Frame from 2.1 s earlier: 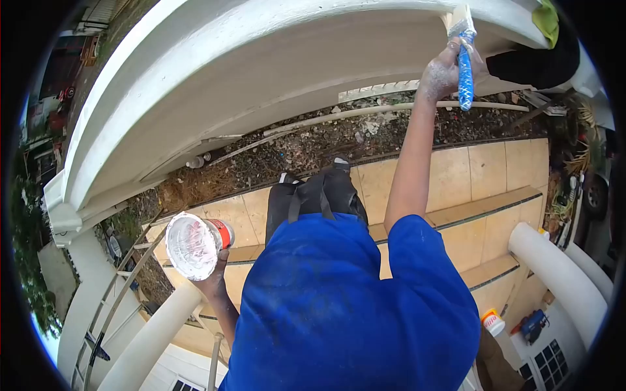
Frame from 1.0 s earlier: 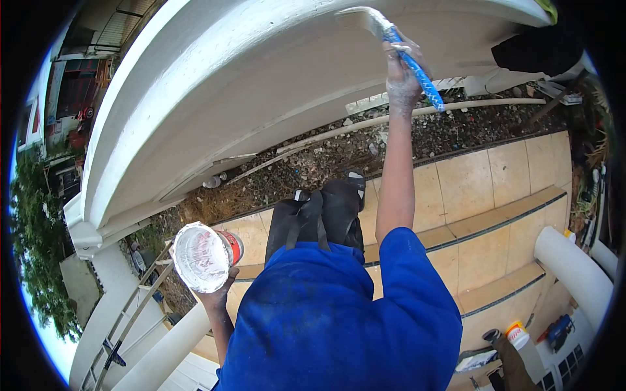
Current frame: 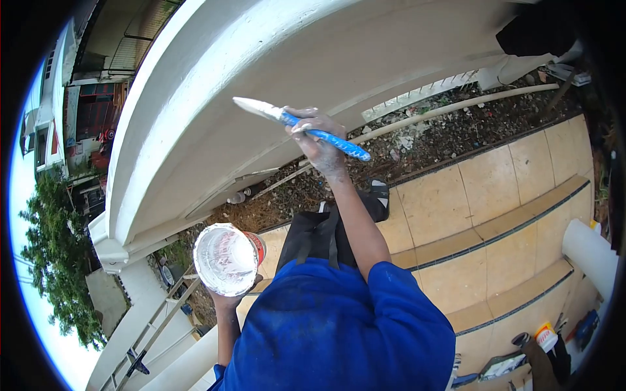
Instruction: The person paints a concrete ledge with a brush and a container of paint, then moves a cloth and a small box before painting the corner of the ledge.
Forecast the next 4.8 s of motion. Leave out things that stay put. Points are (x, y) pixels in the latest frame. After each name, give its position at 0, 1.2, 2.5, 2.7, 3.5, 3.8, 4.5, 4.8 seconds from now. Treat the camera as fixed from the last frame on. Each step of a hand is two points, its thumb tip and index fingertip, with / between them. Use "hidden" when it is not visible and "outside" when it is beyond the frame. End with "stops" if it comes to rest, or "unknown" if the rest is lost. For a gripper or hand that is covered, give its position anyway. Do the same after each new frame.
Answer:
blue-handled paintbrush: (298, 123) (183, 182) (177, 220) (184, 198) (501, 24) (545, 38) (449, 16) (270, 158)
white and red paint tub: (229, 258) (183, 288) (180, 280) (184, 278) (281, 263) (301, 261) (267, 281) (235, 285)
left hand: (263, 279)/(212, 236) (198, 301)/(173, 276) (191, 294)/(175, 268) (198, 290)/(178, 265) (320, 282)/(260, 240) (347, 280)/(278, 236) (309, 296)/(243, 256) (270, 302)/(219, 266)
right hand: (289, 128)/(296, 132) (181, 183)/(178, 186) (178, 224)/(178, 220) (182, 199)/(180, 197) (489, 19)/(493, 18) (541, 34)/(542, 35) (437, 10)/(441, 10) (263, 159)/(264, 158)

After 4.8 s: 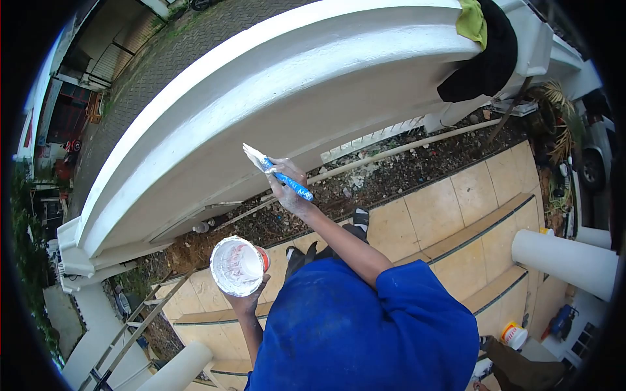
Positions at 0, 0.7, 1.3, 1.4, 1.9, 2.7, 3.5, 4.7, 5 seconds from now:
blue-handled paintbrush: (276, 172) (175, 281) (131, 319) (127, 313) (119, 294) (121, 279) (140, 257) (151, 245) (139, 204)
white and red paint tub: (239, 266) (172, 292) (144, 310) (138, 307) (126, 291) (119, 285) (130, 261) (139, 240) (134, 242)
left hand: (268, 276)/(224, 253) (188, 304)/(164, 284) (153, 311)/(136, 306) (146, 308)/(130, 304) (132, 293)/(120, 287) (126, 292)/(113, 277) (137, 272)/(124, 253) (144, 252)/(136, 231) (141, 253)/(131, 234)
right hand: (270, 173)/(272, 172) (176, 285)/(173, 271) (136, 323)/(129, 319) (132, 316)/(125, 313) (120, 296)/(118, 294) (116, 279)/(120, 270) (140, 260)/(140, 253) (151, 246)/(152, 240) (136, 205)/(140, 197)

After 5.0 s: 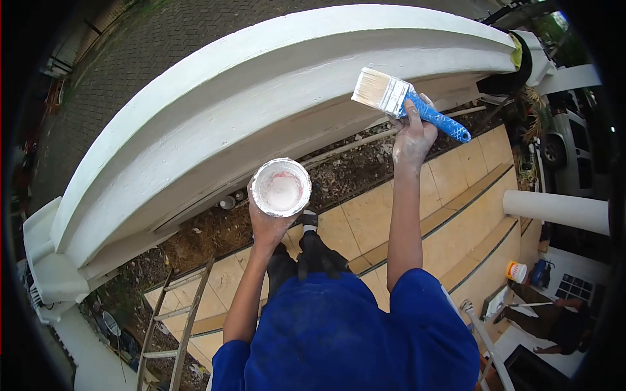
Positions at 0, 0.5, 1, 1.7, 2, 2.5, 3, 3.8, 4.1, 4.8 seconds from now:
blue-handled paintbrush: (410, 102) (399, 75) (370, 62) (408, 71) (234, 132) (259, 154) (265, 167) (395, 116) (263, 180) (202, 141)
white and red paint tub: (281, 188) (187, 275) (195, 277) (199, 288) (203, 284) (206, 279) (192, 291) (194, 316) (189, 308) (149, 307)
left hand: (306, 204)/(264, 174) (215, 273)/(169, 267) (225, 277)/(174, 267) (229, 289)/(179, 281) (235, 288)/(179, 277) (238, 281)/(183, 271) (221, 296)/(170, 280) (217, 317)/(172, 310) (211, 310)/(167, 303) (169, 317)/(134, 294)
right hand: (409, 101)/(416, 94) (390, 71)/(395, 66) (364, 61)/(370, 54) (401, 61)/(406, 59) (229, 140)/(226, 131) (270, 147)/(265, 140) (259, 166)/(254, 164) (379, 110)/(381, 109) (258, 176)/(259, 174) (194, 148)/(196, 132)

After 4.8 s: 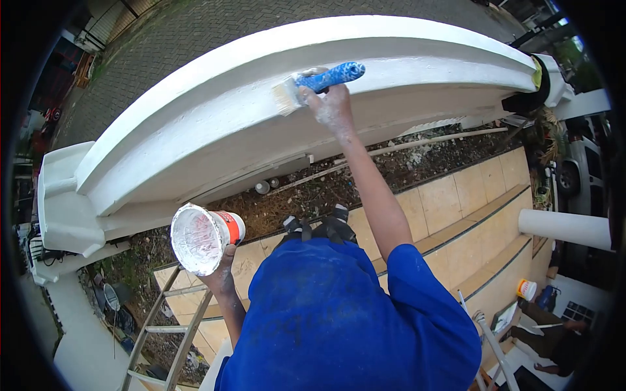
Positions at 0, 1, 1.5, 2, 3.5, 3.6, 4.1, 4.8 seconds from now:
blue-handled paintbrush: (313, 84) (195, 129) (264, 89) (380, 81) (318, 127) (361, 103) (293, 97) (252, 103)
white and red paint tub: (205, 237) (188, 230) (187, 247) (186, 267) (191, 244) (190, 246) (190, 244) (211, 254)
left hand: (234, 246)/(187, 223) (211, 237)/(182, 220) (208, 251)/(181, 237) (207, 267)/(174, 258) (215, 253)/(182, 233) (214, 254)/(182, 234) (213, 253)/(181, 234) (242, 254)/(190, 240)
right hand: (304, 88)/(308, 77) (196, 131)/(189, 126) (259, 85)/(257, 80) (363, 76)/(366, 71) (311, 125)/(317, 117) (351, 102)/(359, 95) (283, 102)/(290, 90) (252, 110)/(251, 98)

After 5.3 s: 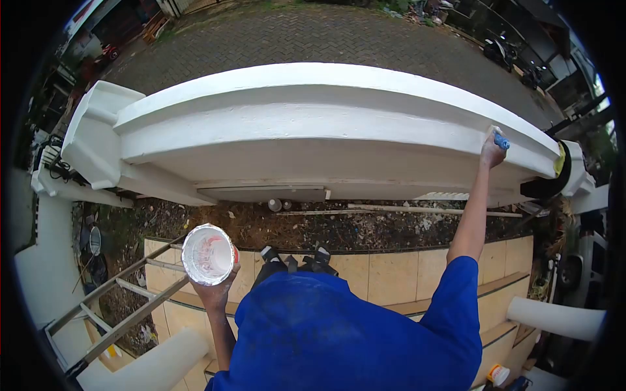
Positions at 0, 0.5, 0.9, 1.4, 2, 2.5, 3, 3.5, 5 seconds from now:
blue-handled paintbrush: (499, 140) (293, 106) (146, 171) (153, 199) (98, 190) (100, 201) (115, 215) (148, 158) (124, 84)
white and red paint tub: (209, 254) (171, 246) (139, 228) (141, 210) (113, 194) (112, 209) (126, 214) (127, 181) (130, 190)
left hand: (239, 265)/(200, 244) (188, 257)/(165, 238) (148, 238)/(137, 222) (146, 222)/(137, 198) (124, 204)/(103, 184) (126, 211)/(102, 204) (145, 218)/(114, 212) (138, 190)/(119, 174) (136, 195)/(129, 186)
right hand: (493, 131)/(496, 130) (291, 111)/(288, 96) (142, 174)/(145, 167) (150, 202)/(157, 190) (99, 195)/(98, 182) (99, 209)/(98, 202) (114, 227)/(114, 216) (144, 148)/(155, 142) (121, 88)/(125, 83)

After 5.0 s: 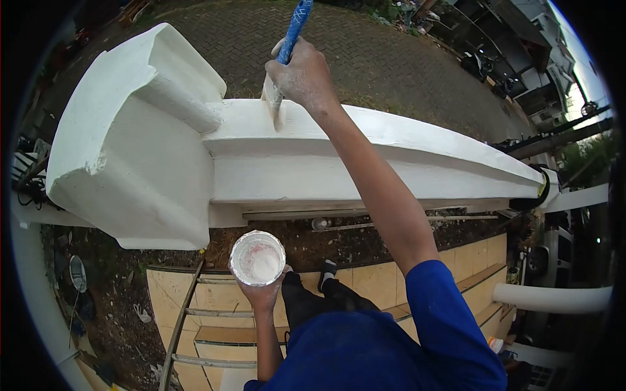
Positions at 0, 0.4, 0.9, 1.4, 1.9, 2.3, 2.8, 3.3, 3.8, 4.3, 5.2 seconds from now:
blue-handled paintbrush: (285, 59) (372, 69) (360, 65) (235, 60) (284, 59) (259, 80) (283, 49) (287, 99) (258, 82) (291, 49) (305, 83)
white and red paint tub: (257, 259) (281, 252) (308, 231) (314, 244) (292, 255) (283, 257) (273, 265) (264, 276) (258, 281) (263, 286) (279, 280)
left hand: (288, 268)/(243, 250) (307, 265)/(267, 241) (329, 247)/(271, 211) (336, 259)/(283, 222) (318, 268)/(260, 235) (311, 270)/(250, 236) (303, 276)/(239, 245) (298, 286)/(229, 256) (292, 290)/(226, 263) (296, 294)/(228, 266) (315, 288)/(245, 256)
right hand: (276, 65)/(282, 56) (362, 72)/(368, 65) (343, 63)/(349, 56) (230, 54)/(237, 46) (262, 55)/(270, 51) (253, 79)/(262, 72) (269, 51)/(277, 46) (277, 96)/(287, 88) (258, 77)/(267, 67) (283, 44)/(288, 42) (300, 78)/(309, 72)

